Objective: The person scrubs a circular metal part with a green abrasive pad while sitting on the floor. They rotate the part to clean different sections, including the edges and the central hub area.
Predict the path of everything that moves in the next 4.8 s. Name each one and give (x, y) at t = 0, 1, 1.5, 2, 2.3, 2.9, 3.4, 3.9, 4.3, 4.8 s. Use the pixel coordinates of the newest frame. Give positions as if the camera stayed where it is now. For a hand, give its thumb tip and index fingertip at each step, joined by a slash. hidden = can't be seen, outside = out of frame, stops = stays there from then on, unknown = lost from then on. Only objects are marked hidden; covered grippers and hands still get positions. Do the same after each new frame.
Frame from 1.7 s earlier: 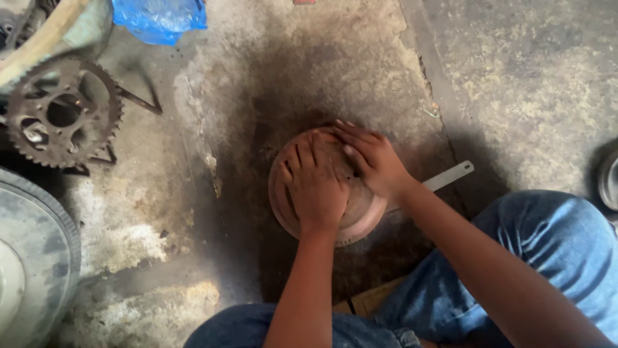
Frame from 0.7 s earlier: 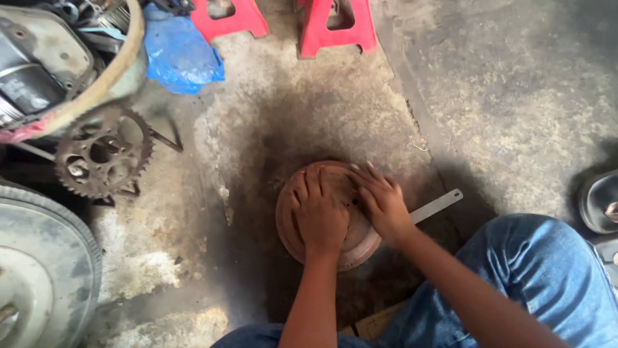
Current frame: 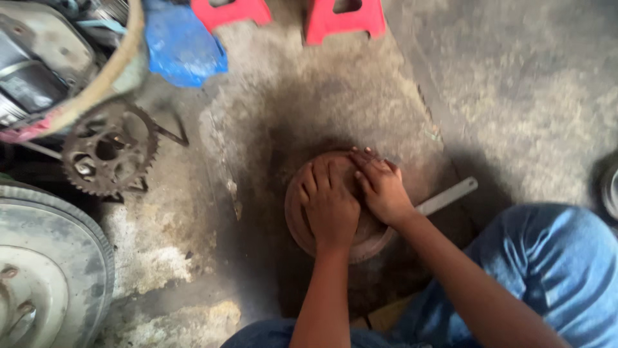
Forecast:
small green abrasive pad: hidden (356, 157) (362, 159) (362, 163) (379, 169) hidden hidden hidden hidden hidden
left hand: (342, 196)/(331, 172) (343, 188)/(331, 163) (339, 194)/(328, 164) (341, 194)/(331, 164) (333, 187)/(321, 158) (342, 194)/(326, 162) (336, 190)/(324, 165) (339, 194)/(323, 164) (342, 194)/(324, 160) (340, 189)/(323, 156)
right hand: (360, 174)/(353, 154) (362, 181)/(351, 161) (366, 187)/(357, 168) (368, 182)/(355, 166) (382, 194)/(370, 175) (363, 180)/(348, 164) (370, 195)/(362, 169) (377, 196)/(371, 170) (368, 180)/(362, 159) (370, 191)/(372, 163)

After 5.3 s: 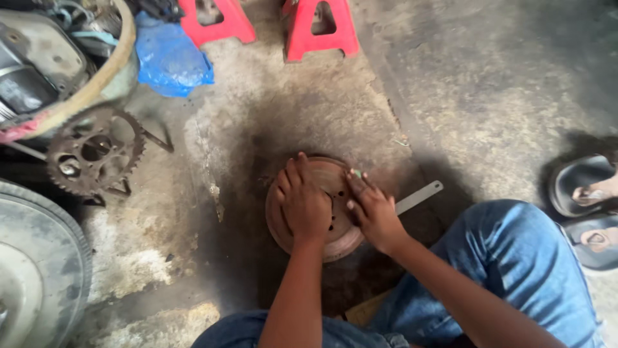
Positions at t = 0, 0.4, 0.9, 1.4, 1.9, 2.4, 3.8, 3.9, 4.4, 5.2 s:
rusty round metal brake drum: (318, 208) (340, 225) (325, 215) (334, 222) (326, 210) (322, 209) (318, 210) (317, 209) (323, 209) (325, 208)
small green abrasive pad: (356, 175) (378, 202) (369, 197) (360, 180) (359, 176) (362, 176) hidden hidden (370, 196) (367, 182)
left hand: (319, 187)/(298, 155) (302, 198)/(293, 186) (345, 244)/(329, 206) (365, 241)/(346, 241) (345, 203)/(330, 204) (343, 219)/(335, 217) stops
right hand: (350, 202)/(350, 175) (380, 215)/(372, 199) (367, 220)/(361, 199) (363, 201)/(352, 182) (365, 198)/(357, 180) (365, 201)/(358, 182) (354, 198)/(354, 180) (353, 199)/(354, 179) (363, 224)/(362, 198) (365, 210)/(356, 189)

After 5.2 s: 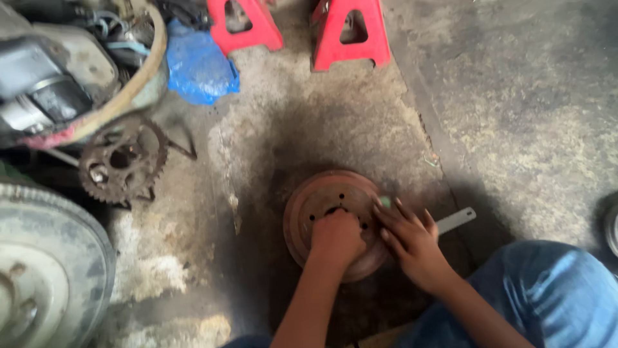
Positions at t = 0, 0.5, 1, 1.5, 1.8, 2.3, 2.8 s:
small green abrasive pad: (384, 203) (381, 204) (367, 189) (373, 194) (379, 195) (366, 195) (376, 183)
left hand: (355, 239)/(346, 241) (351, 238)/(345, 236) (370, 256)/(345, 248) (369, 212)/(351, 231) (366, 208)/(344, 224) (358, 220)/(349, 236) (359, 213)/(350, 228)
right hand: (381, 233)/(372, 208) (378, 229)/(383, 190) (367, 224)/(362, 191) (386, 215)/(377, 190) (382, 220)/(374, 197) (367, 226)/(372, 189) (373, 209)/(372, 185)

